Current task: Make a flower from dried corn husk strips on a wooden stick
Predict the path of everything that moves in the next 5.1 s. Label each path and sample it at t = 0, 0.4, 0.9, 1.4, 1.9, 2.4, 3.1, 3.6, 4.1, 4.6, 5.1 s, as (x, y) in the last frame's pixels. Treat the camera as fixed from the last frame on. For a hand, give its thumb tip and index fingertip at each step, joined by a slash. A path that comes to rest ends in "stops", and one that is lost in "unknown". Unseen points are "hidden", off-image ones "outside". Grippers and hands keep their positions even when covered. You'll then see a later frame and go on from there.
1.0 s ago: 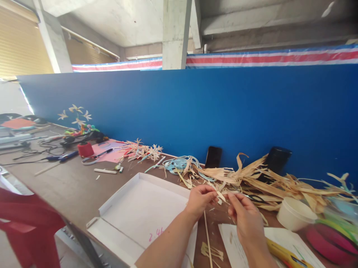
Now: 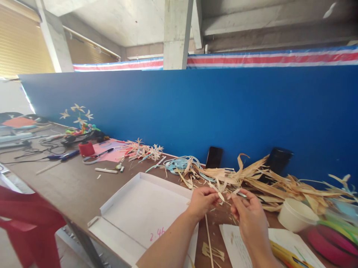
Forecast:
corn husk flower: (220, 192) (222, 195) (224, 196) (224, 196) (225, 197) stops
left hand: (222, 194)/(223, 196) (224, 197)/(225, 199) (226, 202)/(229, 205) (227, 201)/(228, 203) (228, 206)/(230, 204) (227, 204)/(226, 205) (225, 202)/(224, 203) (224, 199)/(223, 198) stops
right hand: (233, 194)/(239, 187) (231, 195)/(228, 190) (227, 196)/(226, 200) (229, 196)/(227, 200) (230, 197)/(229, 202) (228, 197)/(226, 201) (229, 196)/(225, 198) (233, 195)/(241, 183) (231, 194)/(233, 193) (229, 196)/(230, 194) (229, 196)/(230, 196)

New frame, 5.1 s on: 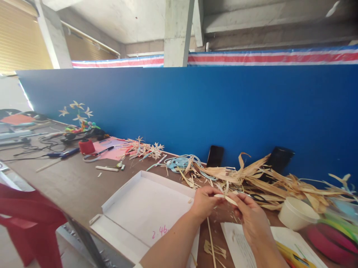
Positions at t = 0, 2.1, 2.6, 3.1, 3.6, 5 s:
corn husk flower: (225, 197) (224, 194) (220, 192) stops
yellow hot glue gun: (291, 255) (301, 228) (266, 204) (263, 207) stops
left hand: (226, 198)/(224, 196) (225, 195)/(222, 196) (222, 193)/(218, 193) stops
right hand: (230, 194)/(232, 194) (301, 249)/(298, 238) (261, 219)/(256, 212) (256, 221)/(255, 213) (255, 223)/(253, 214) (255, 223)/(252, 215)

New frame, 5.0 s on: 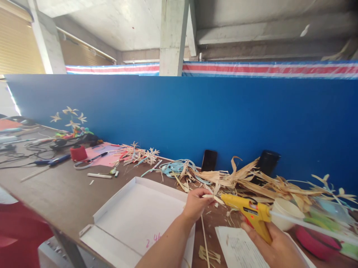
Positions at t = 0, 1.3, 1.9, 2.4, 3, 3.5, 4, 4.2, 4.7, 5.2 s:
corn husk flower: (214, 197) (214, 196) (211, 190) stops

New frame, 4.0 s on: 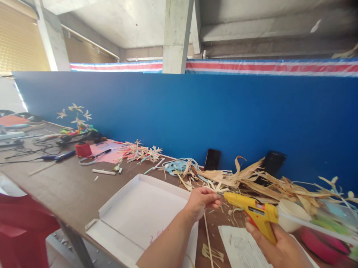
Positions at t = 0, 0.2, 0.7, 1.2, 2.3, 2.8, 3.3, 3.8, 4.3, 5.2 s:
yellow hot glue gun: (257, 211) (257, 210) (261, 211) (262, 213) hidden hidden hidden (287, 253) stops
left hand: (219, 196)/(216, 196) (218, 196)/(215, 196) (218, 195)/(215, 196) (219, 196)/(215, 196) (219, 195)/(216, 196) (221, 197)/(218, 198) (222, 197)/(219, 198) (221, 197)/(221, 197) (222, 196)/(221, 197) (224, 197)/(223, 199)

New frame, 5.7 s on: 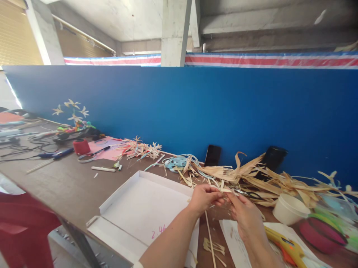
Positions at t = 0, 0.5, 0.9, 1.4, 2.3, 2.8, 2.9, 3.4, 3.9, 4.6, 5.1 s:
corn husk flower: (222, 189) (222, 189) (222, 190) (224, 192) (225, 197) (228, 204) (228, 204) (226, 202) (227, 200) (228, 198) (225, 195)
left hand: (226, 194)/(223, 195) (226, 194)/(223, 195) (226, 195)/(222, 196) (226, 195)/(222, 197) (220, 199)/(224, 203) (224, 203)/(227, 205) (224, 202)/(227, 205) (221, 203)/(224, 205) (223, 201)/(226, 202) (221, 198)/(225, 200) (223, 198)/(222, 197)
right hand: (226, 193)/(226, 193) (227, 194)/(226, 193) (227, 195)/(226, 195) (225, 195)/(228, 198) (230, 196)/(229, 201) (235, 199)/(231, 205) (235, 199)/(231, 205) (232, 199)/(229, 209) (232, 200)/(230, 205) (249, 195)/(247, 187) (233, 198)/(231, 192)

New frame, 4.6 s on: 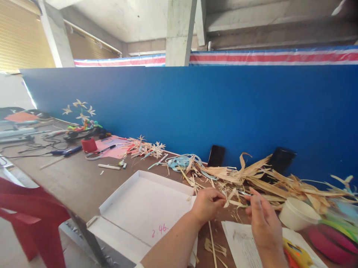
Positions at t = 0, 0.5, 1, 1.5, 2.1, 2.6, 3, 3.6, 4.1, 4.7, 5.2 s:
corn husk flower: (230, 199) (228, 196) (227, 193) (228, 191) (226, 191) (227, 190) (226, 190) (223, 189) (225, 190) (226, 194) (226, 197)
left hand: (224, 199)/(228, 201) (226, 199)/(225, 199) (227, 198)/(224, 196) (228, 200)/(224, 195) (225, 194)/(225, 193) (228, 197)/(225, 193) (226, 195)/(223, 195) (227, 194)/(221, 193) (227, 195)/(226, 196) (229, 198)/(226, 197) (229, 202)/(225, 202)
right hand: (253, 197)/(251, 188) (236, 199)/(234, 194) (224, 202)/(220, 201) (226, 201)/(223, 200) (227, 202)/(225, 200) (228, 201)/(226, 199) (227, 202)/(226, 199) (228, 203)/(225, 197) (227, 203)/(224, 199) (225, 203)/(224, 199) (231, 203)/(229, 194)

